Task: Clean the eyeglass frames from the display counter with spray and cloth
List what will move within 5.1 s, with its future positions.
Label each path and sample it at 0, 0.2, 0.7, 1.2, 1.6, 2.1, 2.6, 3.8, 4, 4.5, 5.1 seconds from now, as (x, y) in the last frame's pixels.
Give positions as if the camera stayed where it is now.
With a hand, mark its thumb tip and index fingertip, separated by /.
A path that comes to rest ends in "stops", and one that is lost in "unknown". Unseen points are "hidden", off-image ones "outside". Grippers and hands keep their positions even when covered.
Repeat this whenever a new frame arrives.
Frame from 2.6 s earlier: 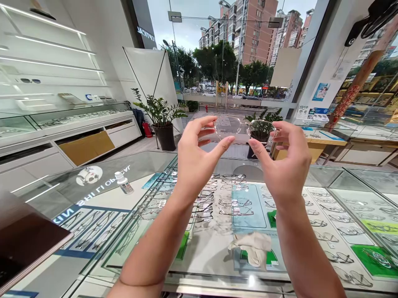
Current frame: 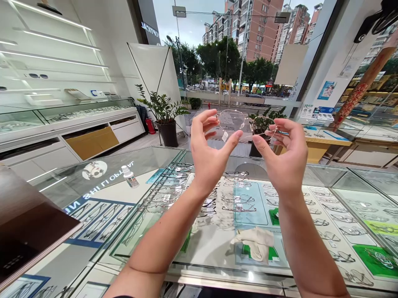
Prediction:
thin metal-rimmed eyeglasses: (246, 123) (249, 124) (251, 130) (253, 139) (254, 149) (252, 146) (248, 147) hidden hidden hidden hidden
rose-gold eyeglasses with tag: hidden hidden hidden hidden hidden hidden hidden hidden hidden (241, 177) (241, 133)
left hand: (242, 133)/(219, 110) (243, 134)/(220, 113) (244, 137)/(227, 117) (253, 151)/(244, 125) (255, 160)/(245, 125) (259, 142)/(253, 152) (247, 153)/(244, 157) (238, 190)/(238, 189) (238, 186)/(237, 186) (236, 179)/(237, 182) (239, 136)/(235, 139)
right hand: (254, 138)/(274, 121) (254, 139)/(272, 120) (264, 136)/(276, 118) (260, 145)/(260, 148) (258, 150)/(257, 151) (254, 143)/(250, 144) (252, 143)/(251, 148) (254, 143)/(253, 137) (253, 143)/(254, 140) (254, 147)/(260, 145) (264, 150)/(271, 144)

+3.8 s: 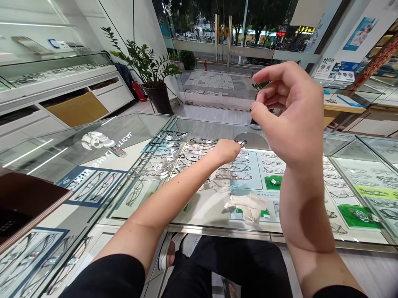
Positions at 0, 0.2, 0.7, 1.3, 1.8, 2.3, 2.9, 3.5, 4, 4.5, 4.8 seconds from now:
rose-gold eyeglasses with tag: hidden hidden (236, 147) (231, 75) (258, 78) (256, 87) (242, 87) (242, 78) (246, 75) (206, 67) (208, 65)
left hand: (232, 160)/(233, 159) (232, 156)/(232, 156) (231, 149)/(231, 152) (227, 79)/(222, 87) (250, 91)/(244, 97) (250, 96)/(245, 100) (231, 97)/(231, 104) (235, 89)/(234, 98) (235, 86)/(235, 93) (206, 62)/(203, 72) (209, 63)/(205, 73)
right hand: (251, 95)/(251, 85) (251, 94)/(252, 90) (252, 100)/(261, 96) (267, 99)/(280, 88) (253, 100)/(272, 89) (262, 101)/(279, 93) (321, 73)/(311, 86) (254, 100)/(248, 88) (253, 96)/(241, 83) (258, 103)/(249, 104) (249, 108)/(243, 113)

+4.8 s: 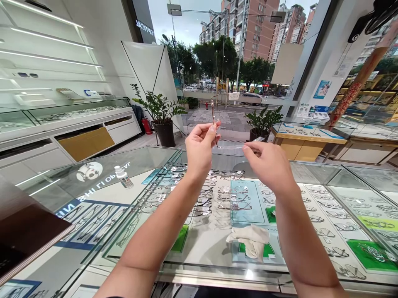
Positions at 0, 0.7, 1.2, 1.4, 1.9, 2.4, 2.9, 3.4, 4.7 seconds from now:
rose-gold eyeglasses with tag: (217, 123) (242, 130) (244, 133) (244, 133) (246, 135) (271, 144) (259, 155) (255, 160) (249, 162)
small spray bottle: (123, 176) (123, 176) (123, 176) (123, 176) (158, 175) (193, 173) (229, 172) (222, 174) (218, 176)
left hand: (218, 123)/(215, 127) (242, 144)/(240, 145) (232, 135)/(229, 134) (207, 118)/(201, 113) (143, 158)/(131, 152) unknown
right hand: (245, 148)/(241, 150) (236, 149)/(230, 142) (236, 141)/(234, 139) (240, 142)/(238, 137) (245, 142)/(244, 134) (261, 150)/(258, 144) (255, 166)/(252, 164) (253, 168)/(251, 166) (248, 170)/(247, 169)

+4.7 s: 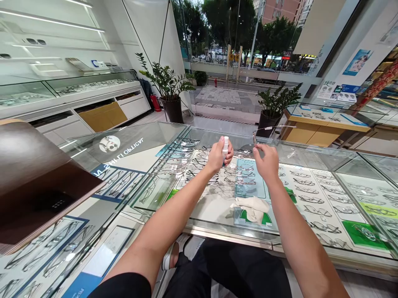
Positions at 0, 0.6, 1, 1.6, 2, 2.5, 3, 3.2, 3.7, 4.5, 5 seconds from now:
rose-gold eyeglasses with tag: (257, 141) (256, 141) (256, 141) (265, 137) (248, 145) (244, 146) (242, 145) (251, 140) (254, 141) (254, 145) (256, 144)
small spray bottle: (225, 148) (227, 149) (227, 148) (228, 142) (225, 149) (228, 151) (231, 151) (230, 152) (196, 132) (144, 149) (145, 148)
left hand: (225, 135)/(229, 151) (226, 135)/(230, 146) (227, 136)/(229, 145) (236, 144)/(233, 139) (224, 133)/(230, 151) (231, 139)/(233, 153) (234, 141)/(234, 153) (239, 146)/(234, 158) (203, 131)/(201, 133) (154, 147)/(145, 143) (152, 137)/(127, 137)
right hand: (255, 149)/(253, 148) (254, 149)/(253, 149) (254, 149)/(253, 149) (259, 144)/(255, 143) (246, 149)/(243, 149) (241, 152)/(238, 153) (240, 152)/(237, 153) (251, 146)/(245, 146) (253, 146)/(248, 145) (253, 146)/(250, 146) (255, 145)/(252, 145)

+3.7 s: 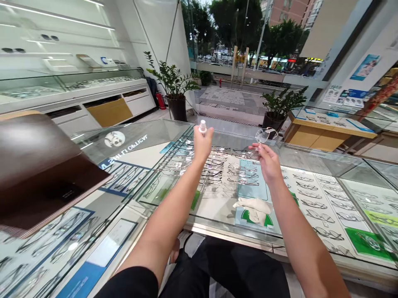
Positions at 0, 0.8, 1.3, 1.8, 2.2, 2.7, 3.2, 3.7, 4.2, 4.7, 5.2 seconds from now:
rose-gold eyeglasses with tag: (259, 142) (259, 145) (261, 144) (274, 141) (278, 141) (271, 139) (251, 149) (247, 154) (245, 155) stops
small spray bottle: (203, 131) (152, 145) stops
cream cleaning cloth: (254, 209) (254, 209) (254, 209) (260, 208) (257, 201) (244, 155) (244, 150) (247, 149) (249, 153) (248, 148) (247, 150)
left hand: (209, 130)/(206, 132) (159, 144)/(152, 140) (159, 134)/(135, 133) (261, 209)/(260, 200) (258, 190)/(257, 193) (245, 143)/(245, 148) (243, 141)/(239, 145) (249, 148)/(247, 152) (249, 150)/(246, 156) (248, 150)/(247, 149) (246, 146)/(246, 149)
right hand: (258, 146)/(253, 145) (258, 147)/(255, 146) (261, 145)/(257, 145) (273, 142)/(268, 142) (277, 141)/(272, 141) (270, 145)/(264, 144) (253, 153)/(246, 154) (246, 157)/(241, 162) (243, 159)/(240, 166) (246, 158)/(241, 163) (245, 157)/(241, 162)

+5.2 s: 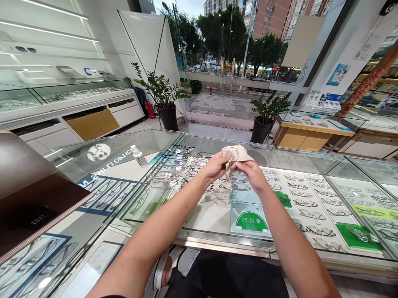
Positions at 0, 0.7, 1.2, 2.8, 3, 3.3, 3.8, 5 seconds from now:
rose-gold eyeglasses with tag: (235, 164) (239, 155) (234, 163) (242, 159) stops
cream cleaning cloth: (236, 156) (231, 155) (228, 183) hidden (239, 177) stops
left hand: (234, 152)/(235, 156) (226, 143)/(232, 148) (233, 163)/(234, 172) unknown
right hand: (234, 164)/(231, 169) (245, 158)/(239, 163) (252, 167)/(249, 173) (244, 159)/(243, 159) stops

